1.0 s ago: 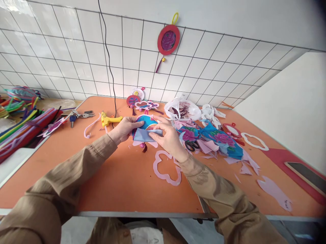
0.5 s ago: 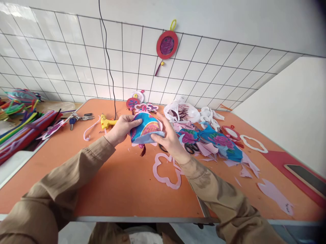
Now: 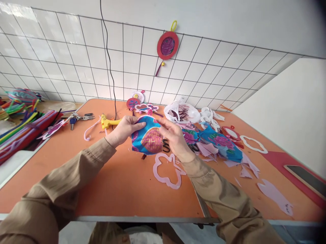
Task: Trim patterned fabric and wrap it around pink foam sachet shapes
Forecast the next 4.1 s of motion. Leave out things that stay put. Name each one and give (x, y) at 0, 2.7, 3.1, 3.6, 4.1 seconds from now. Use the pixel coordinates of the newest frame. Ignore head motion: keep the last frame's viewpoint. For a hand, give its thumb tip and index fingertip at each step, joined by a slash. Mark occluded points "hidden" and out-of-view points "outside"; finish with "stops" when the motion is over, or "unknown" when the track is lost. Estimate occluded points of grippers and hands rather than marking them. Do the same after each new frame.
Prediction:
blue patterned fabric piece: (148, 135) (152, 141) (152, 140) (152, 141) (154, 136)
left hand: (150, 124)/(145, 129) (151, 121)/(144, 135) (155, 127)/(144, 138) (155, 128)/(145, 138) (155, 135)/(152, 132)

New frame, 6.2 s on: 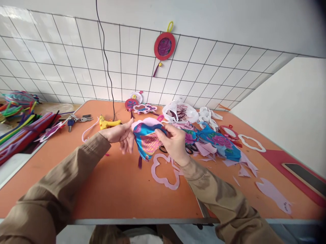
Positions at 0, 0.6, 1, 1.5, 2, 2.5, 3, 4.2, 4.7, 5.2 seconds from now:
blue patterned fabric piece: (148, 140) (149, 142) (149, 142) (150, 141) (148, 137) (146, 134) (138, 145) (129, 152) stops
pink foam sachet shape with tassel: (146, 126) (150, 135) (149, 135) (150, 136) (149, 136) (147, 134) (140, 143) (131, 150) (129, 150) (132, 152)
black-handled scissors: (190, 148) (190, 148) (190, 148) (190, 148) (190, 148) (190, 148) (190, 148) (165, 134) (171, 155) (174, 169)
left hand: (137, 120)/(131, 143) (149, 131)/(143, 132) (153, 132)/(142, 137) (155, 134)/(150, 135) (152, 130)/(147, 130) (148, 123)/(143, 125) (140, 136)/(135, 137) (131, 140)/(129, 139) stops
right hand: (155, 130)/(161, 139) (152, 131)/(158, 136) (153, 132)/(160, 137) (152, 130)/(157, 136) (157, 126)/(163, 137) (151, 131)/(153, 134) (146, 139)/(155, 145) (165, 135)/(159, 126) (177, 171)/(161, 156) (177, 185)/(165, 174)

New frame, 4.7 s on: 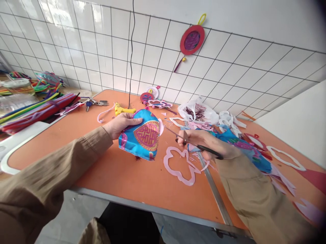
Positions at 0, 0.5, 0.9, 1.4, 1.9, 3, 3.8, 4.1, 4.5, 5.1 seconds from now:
blue patterned fabric piece: (141, 135) (143, 137) (143, 137) (144, 135) (146, 138) (152, 148) (155, 142) (152, 141) (153, 140) (146, 130)
pink foam sachet shape with tassel: (144, 132) (146, 135) (146, 135) (146, 135) (148, 138) (154, 145) (155, 142) (155, 143) (155, 142) (150, 130)
black-handled scissors: (192, 144) (191, 161) (191, 157) (180, 136) (177, 138) (206, 148) stops
left hand: (146, 121)/(144, 124) (148, 122)/(146, 124) (148, 122)/(146, 125) (148, 121)/(144, 125) (152, 123)/(147, 128) (159, 133)/(152, 137) unknown
right hand: (200, 156)/(179, 144) (196, 175)/(180, 164) (195, 171)/(181, 161) (179, 142)/(176, 137) (176, 141)/(178, 139) (154, 128)/(162, 135) (162, 123)/(171, 134) (160, 126)/(169, 135) (158, 127)/(168, 134) (153, 136)/(159, 141)

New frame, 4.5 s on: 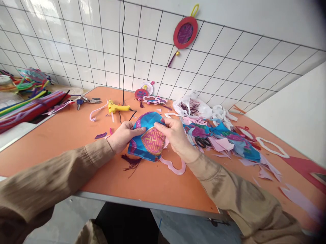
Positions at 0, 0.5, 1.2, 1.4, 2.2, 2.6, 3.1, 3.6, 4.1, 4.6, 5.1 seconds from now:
blue patterned fabric piece: (148, 137) (141, 126) (143, 126) (143, 126) (142, 124) (141, 125) (147, 144) (148, 133) (143, 105) (148, 123) (153, 123)
pink foam sachet shape with tassel: (150, 138) (144, 126) (146, 126) (146, 126) (146, 126) (146, 126) (152, 151) (149, 148) (149, 134) (148, 136) (152, 139)
left hand: (152, 129)/(147, 132) (143, 118)/(140, 121) (145, 124)/(145, 121) (145, 124)/(144, 122) (148, 126)/(145, 120) (147, 123)/(145, 121) (150, 142)/(143, 142) (150, 134)/(149, 136) (146, 132)/(147, 130) (146, 132)/(145, 127) (148, 137)/(148, 132)
right hand: (153, 123)/(163, 130) (147, 132)/(154, 137) (151, 126)/(157, 133) (152, 125)/(159, 132) unknown

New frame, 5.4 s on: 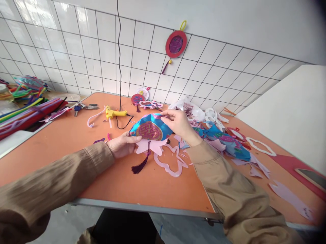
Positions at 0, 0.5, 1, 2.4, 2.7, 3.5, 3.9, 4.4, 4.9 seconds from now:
blue patterned fabric piece: (151, 127) (150, 130) (150, 136) (147, 144) (146, 145) (147, 143) stops
pink foam sachet shape with tassel: (150, 142) (149, 144) (149, 147) (146, 148) (145, 149) (146, 147) stops
left hand: (144, 138)/(149, 135) (146, 136)/(145, 135) (146, 141)/(146, 137) (144, 131)/(143, 135) (144, 129)/(143, 134) (148, 136)/(142, 138) (147, 135)/(142, 137) (144, 129)/(142, 135) (145, 131)/(142, 135)
right hand: (161, 117)/(157, 117) (155, 123)/(155, 120) (150, 127)/(150, 126) (144, 132)/(147, 134) (144, 133)/(148, 134) (144, 132)/(149, 132) (144, 131)/(150, 132) (144, 130)/(149, 132) (144, 129)/(147, 130)

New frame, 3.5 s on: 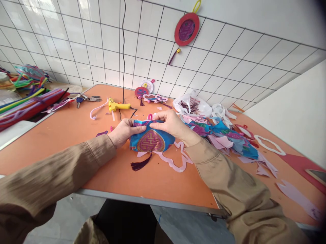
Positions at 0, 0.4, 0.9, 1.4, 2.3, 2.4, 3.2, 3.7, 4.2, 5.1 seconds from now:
blue patterned fabric piece: (151, 138) (151, 138) (149, 137) (149, 136) (150, 135) (150, 135) (148, 133) (151, 127) (151, 127) (148, 125)
pink foam sachet shape with tassel: (150, 141) (150, 141) (149, 141) (148, 140) (148, 138) (148, 138) (146, 137) (149, 132) (148, 132) (146, 130)
left hand: (152, 130)/(146, 132) (152, 129)/(146, 131) (149, 123)/(146, 129) (150, 124)/(146, 129) (148, 124)/(145, 126) (148, 124)/(145, 126) (148, 123)/(143, 125) (143, 113)/(145, 123) (146, 125)/(140, 129) (144, 125)/(139, 127)
right hand: (148, 126)/(153, 126) (148, 125)/(154, 126) (149, 124)/(153, 126) (148, 123)/(151, 124) (154, 121)/(157, 125) (154, 121)/(157, 125) (157, 122)/(150, 124) (153, 126)/(151, 122) (153, 124)/(153, 122) (171, 138)/(169, 138)

